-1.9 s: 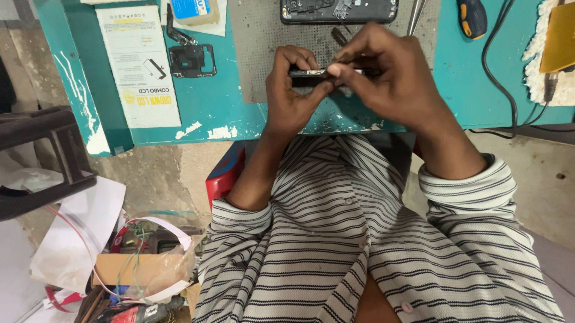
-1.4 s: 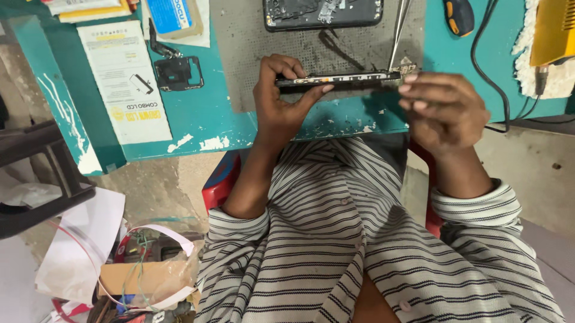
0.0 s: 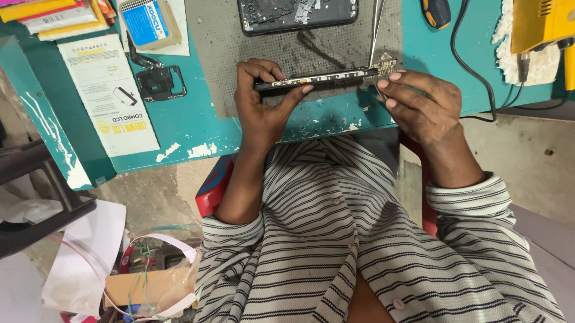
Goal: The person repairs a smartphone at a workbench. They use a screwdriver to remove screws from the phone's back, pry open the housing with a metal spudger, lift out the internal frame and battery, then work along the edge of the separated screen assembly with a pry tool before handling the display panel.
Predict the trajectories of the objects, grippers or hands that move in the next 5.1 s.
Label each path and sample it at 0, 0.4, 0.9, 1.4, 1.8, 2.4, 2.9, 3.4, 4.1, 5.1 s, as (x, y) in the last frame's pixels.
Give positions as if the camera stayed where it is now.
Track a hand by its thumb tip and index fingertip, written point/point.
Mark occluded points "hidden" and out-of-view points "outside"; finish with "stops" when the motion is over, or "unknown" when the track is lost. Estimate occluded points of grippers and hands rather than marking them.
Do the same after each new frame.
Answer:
thin metal pry tool: (379, 93) (381, 84) (380, 77) (375, 73) (377, 67) (381, 97) (370, 90) (368, 88) (368, 87) (367, 79)
right hand: (379, 89)/(389, 100) (383, 85)/(402, 94) (395, 77)/(411, 80) (387, 73)/(409, 71) (392, 65)/(414, 55) (380, 94)/(393, 105) (377, 91)/(385, 98) (377, 91)/(385, 99) (375, 93)/(386, 101) (378, 77)/(400, 85)

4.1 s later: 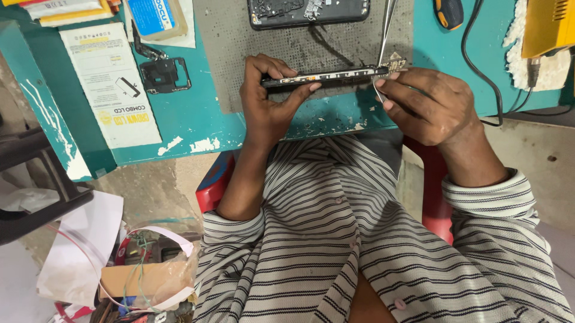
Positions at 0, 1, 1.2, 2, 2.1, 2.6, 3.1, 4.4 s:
thin metal pry tool: (376, 87) (377, 78) (375, 87) (382, 68) (379, 73) (367, 92) stops
right hand: (384, 93)/(395, 102) (387, 77)/(411, 86) (389, 88)/(401, 100) (397, 68)/(420, 66) (396, 74)/(417, 78) (376, 98)/(381, 98) (373, 94)/(379, 93) (367, 98)/(380, 101)

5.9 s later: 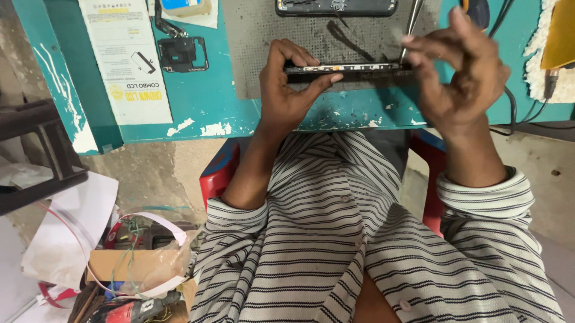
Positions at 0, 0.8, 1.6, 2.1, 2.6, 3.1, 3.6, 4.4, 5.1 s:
thin metal pry tool: hidden (329, 85) (329, 83) (329, 83) (328, 82) (331, 69) (367, 58) (350, 84) (350, 81)
right hand: (420, 49)/(454, 16) (341, 105)/(336, 97) (338, 101)/(335, 93) (338, 104)/(332, 96) (338, 89)/(331, 84) (337, 71)/(342, 66) (373, 60)/(382, 58) (359, 100)/(355, 96) (361, 98)/(355, 92)

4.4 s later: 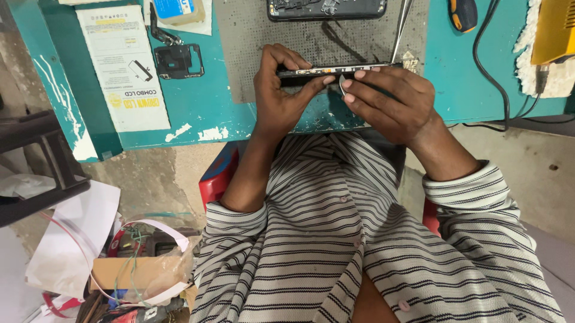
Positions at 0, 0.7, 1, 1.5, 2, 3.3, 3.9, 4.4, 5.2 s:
thin metal pry tool: (342, 85) (342, 82) (342, 81) (341, 78) hidden (355, 51) (297, 88) (298, 85) (308, 81)
left hand: (328, 78)/(295, 67) (329, 77)/(295, 66) (329, 78)/(296, 67) (328, 75)/(295, 64) (325, 75)/(292, 65) (327, 77)/(293, 66) (319, 73)/(294, 66) (321, 72)/(294, 66) (315, 74)/(294, 66)
right hand: (351, 100)/(347, 96) (353, 99)/(347, 92) (350, 93)/(347, 88) (355, 82)/(349, 79) (351, 84)/(346, 76) (365, 48)/(372, 40) (308, 106)/(303, 98) (307, 102)/(303, 95) (325, 96)/(316, 86)

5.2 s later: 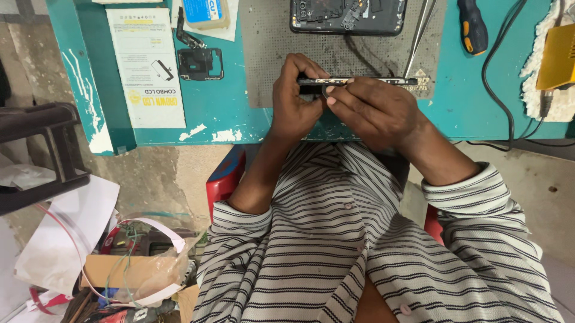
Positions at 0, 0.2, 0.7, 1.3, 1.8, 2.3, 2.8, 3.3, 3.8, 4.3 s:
thin metal pry tool: (325, 92) (333, 92) (333, 92) (339, 81) (351, 101) (338, 98) (339, 95) (360, 96) (367, 94) (372, 85)
left hand: (331, 85)/(311, 77) (337, 85)/(313, 76) (332, 85)/(311, 76) (342, 88)/(313, 75) (342, 88)/(313, 76) (337, 87)/(312, 78) (339, 88)/(313, 77) (344, 90)/(315, 77) stops
right hand: (341, 106)/(333, 96) (347, 103)/(341, 95) (346, 102)/(340, 94) (345, 77)/(347, 70) (365, 112)/(359, 106) (347, 112)/(344, 105) (353, 109)/(347, 101) (373, 109)/(367, 99) (379, 104)/(373, 96) (380, 89)/(382, 79)

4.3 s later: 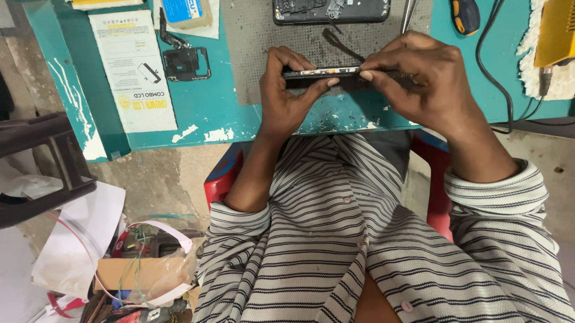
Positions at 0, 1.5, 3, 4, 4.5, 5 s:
thin metal pry tool: (359, 72) (368, 83) (387, 78) (404, 89) (389, 84) (388, 84)
right hand: (368, 75)/(369, 65) (373, 89)/(374, 90) (393, 78)/(392, 74) (417, 83)/(415, 88) (394, 86)/(395, 88) (392, 89)/(395, 89)

